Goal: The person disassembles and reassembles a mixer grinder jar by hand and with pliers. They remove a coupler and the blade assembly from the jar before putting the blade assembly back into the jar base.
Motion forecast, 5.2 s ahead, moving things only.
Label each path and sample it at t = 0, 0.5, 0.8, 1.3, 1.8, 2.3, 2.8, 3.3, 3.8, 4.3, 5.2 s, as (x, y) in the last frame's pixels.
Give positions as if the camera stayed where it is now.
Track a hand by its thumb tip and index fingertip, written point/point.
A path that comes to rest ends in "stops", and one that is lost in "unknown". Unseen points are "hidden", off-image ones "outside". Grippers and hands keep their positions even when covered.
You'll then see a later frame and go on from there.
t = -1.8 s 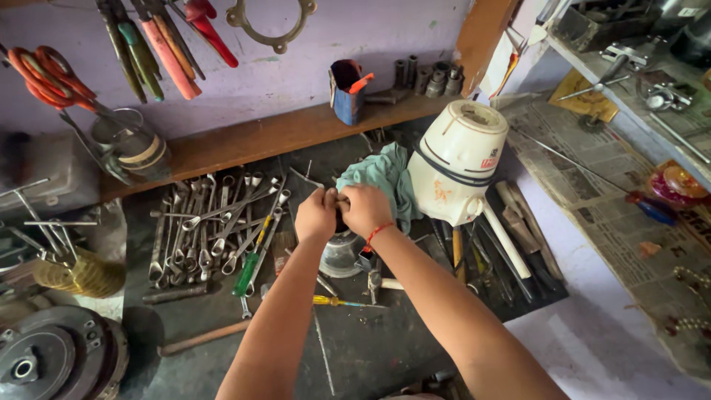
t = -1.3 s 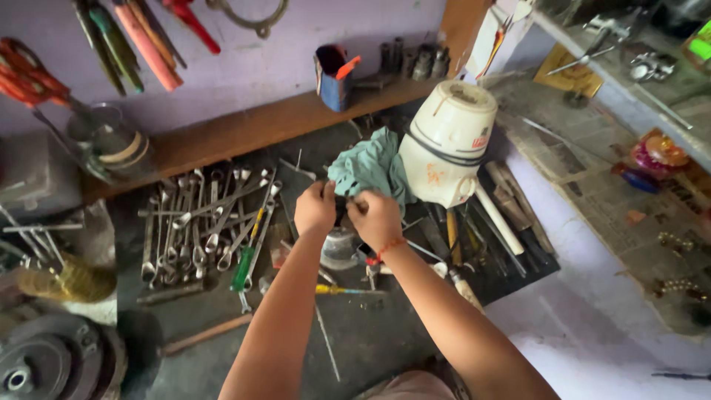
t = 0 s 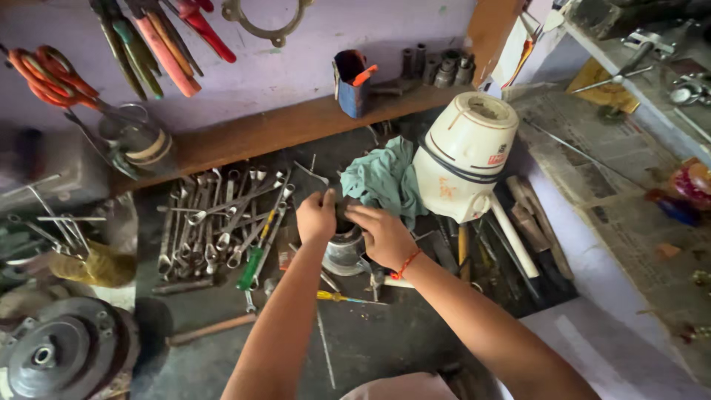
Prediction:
brown sandpaper piece: (348, 210) (350, 215) (358, 215) (357, 212) (377, 200) (363, 212) (365, 205) (369, 214) (369, 208) (368, 209) (366, 214)
left hand: (331, 191)/(325, 204) (333, 189)/(327, 204) (333, 189)/(328, 201) (335, 188)/(330, 201) (334, 190)/(328, 206) (334, 185)/(324, 204) (353, 191)/(348, 193) (353, 186)/(343, 195) (352, 185)/(345, 191) (350, 186)/(345, 191) (344, 186)/(340, 192)
right hand: (367, 232)/(345, 212) (371, 257)/(338, 222) (356, 260)/(343, 216) (356, 237)/(344, 222) (377, 200)/(375, 194) (365, 220)/(359, 205) (363, 206)/(364, 204) (365, 203)/(358, 205) (365, 210)/(366, 202) (365, 208)/(363, 207) (363, 213)/(360, 211)

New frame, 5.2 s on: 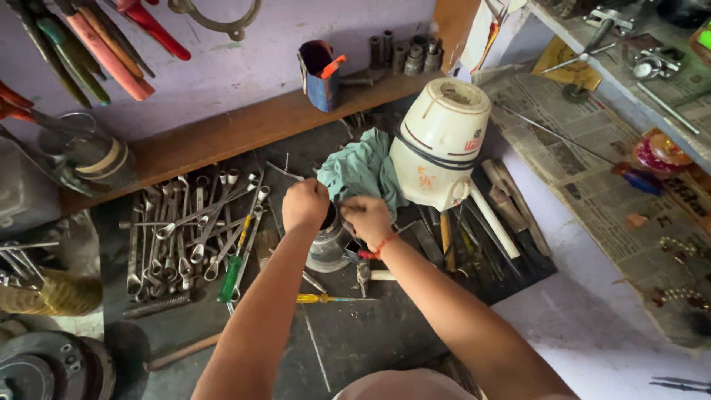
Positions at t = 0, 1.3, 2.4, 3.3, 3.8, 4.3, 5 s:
steel mixer grinder jar: (328, 240) (329, 239) (332, 239) (316, 184) (301, 196) (303, 216) (307, 209)
brown sandpaper piece: (345, 211) (341, 200) (380, 189) stops
left hand: (321, 184)/(317, 190) (325, 188)/(320, 190) (320, 183)/(313, 193) (299, 170)/(305, 180) (280, 210)/(272, 179) (232, 200)/(258, 205) (246, 259)/(241, 247)
right hand: (342, 210)/(339, 208) (339, 200)/(335, 199) (382, 235)/(379, 223) (363, 214)/(343, 206) (347, 227)/(336, 229) (335, 211)/(326, 171) (337, 202)/(328, 173)

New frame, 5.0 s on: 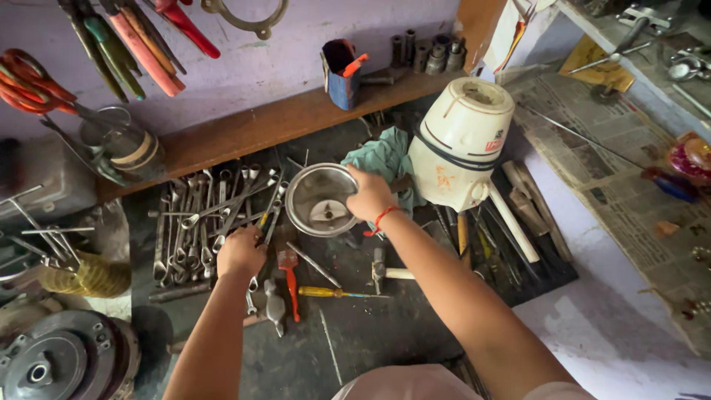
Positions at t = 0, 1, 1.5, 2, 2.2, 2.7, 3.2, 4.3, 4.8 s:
steel mixer grinder jar: (323, 201) (327, 232) (347, 230) (347, 231) stops
left hand: (263, 248)/(258, 235) (303, 195)/(307, 197) (336, 205)/(334, 200) (340, 196)/(340, 192) (339, 197)/(340, 195) (345, 198)/(346, 194) stops
right hand: (353, 195)/(345, 165) (346, 211)/(341, 189) (342, 236)/(339, 230) (331, 227)/(333, 228) (334, 229)/(337, 230) (339, 231)/(344, 232) (343, 233)/(344, 229) (335, 232)/(340, 232) (332, 231)/(336, 223)

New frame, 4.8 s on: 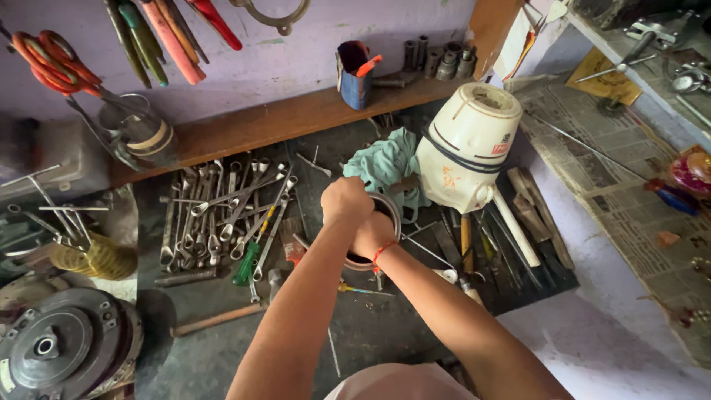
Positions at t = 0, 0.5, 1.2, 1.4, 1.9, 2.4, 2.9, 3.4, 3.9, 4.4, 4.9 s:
steel mixer grinder jar: (363, 230) (354, 223) (353, 223) (359, 223) (336, 191) (332, 197) (332, 194) (332, 194) (341, 204) stops
olive-handled pliers: (126, 40) (126, 40) outside outside (319, 146) (340, 153) (343, 160) (356, 155) (347, 172) (347, 182) (342, 182)
left hand: (361, 199)/(357, 195) (360, 195)/(349, 188) (100, 12)/(95, 3) outside (318, 138)/(317, 158) (359, 166)/(349, 169) (341, 161)/(353, 153) (356, 210)/(346, 194) (319, 194)/(319, 167) (326, 195)/(325, 165) (331, 196)/(328, 166)
right hand: (344, 226)/(348, 219) (348, 220)/(347, 221) (337, 222)/(337, 215) (345, 215)/(345, 209) (335, 211)/(330, 205) (362, 215)/(351, 203) (369, 181)/(375, 145) (400, 133)/(386, 126) (368, 156)/(354, 134) (354, 175)/(346, 146) (351, 176)/(347, 148)

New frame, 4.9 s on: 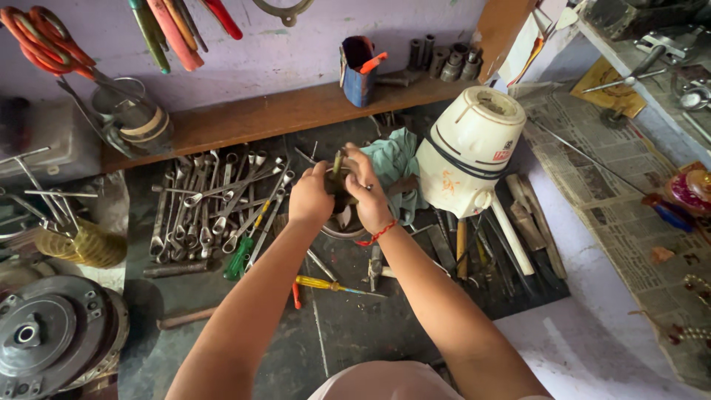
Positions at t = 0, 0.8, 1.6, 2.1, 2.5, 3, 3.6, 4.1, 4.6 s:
steel mixer grinder jar: (342, 204) (342, 202) (337, 203) (333, 200) (351, 196) (351, 201) (349, 202) (353, 207) (356, 211)
olive-handled pliers: (339, 182) (350, 189) (343, 182) (344, 183) (369, 181) (372, 183) (390, 179) (379, 185) (362, 193)
left hand: (327, 195)/(326, 164) (333, 198)/(324, 165) (327, 197)/(321, 164) (315, 190)/(313, 163) (301, 208)/(308, 204) (302, 190)/(320, 187) (300, 199)/(303, 195) (303, 197)/(314, 201) (314, 198)/(331, 197)
right hand: (348, 176)/(345, 147) (369, 161)/(363, 141) (349, 169)/(345, 143) (348, 181)/(355, 147) (393, 172)/(396, 140) (404, 178)/(406, 137) (407, 177)/(417, 147) (396, 185)/(403, 148) (378, 207)/(368, 158)

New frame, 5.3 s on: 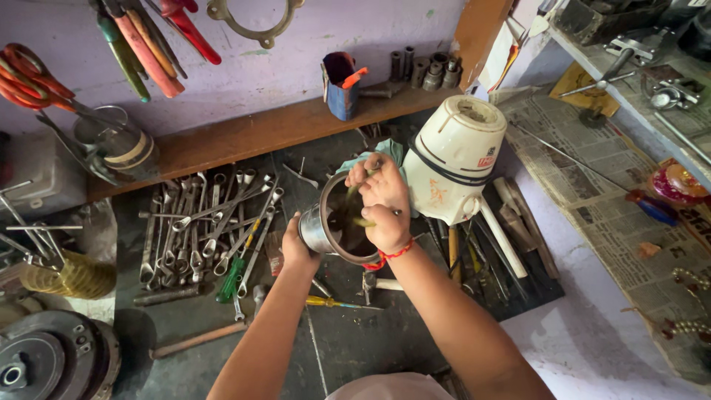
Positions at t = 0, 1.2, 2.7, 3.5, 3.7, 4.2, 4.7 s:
steel mixer grinder jar: (343, 221) (343, 235) (323, 221) (332, 236) (336, 242) stops
olive-handled pliers: (351, 207) (336, 209) (411, 160) (405, 232) stops
left hand: (296, 214)/(312, 207) (305, 211)/(323, 207) (274, 219)/(286, 210) (283, 206)/(293, 208) (286, 208)/(295, 212) stops
right hand: (370, 212)/(366, 164) (364, 209)/(344, 154) (449, 130)/(460, 108) (327, 238)/(321, 227) (322, 244)/(311, 235) (332, 247)/(316, 237) (337, 240)/(325, 229)

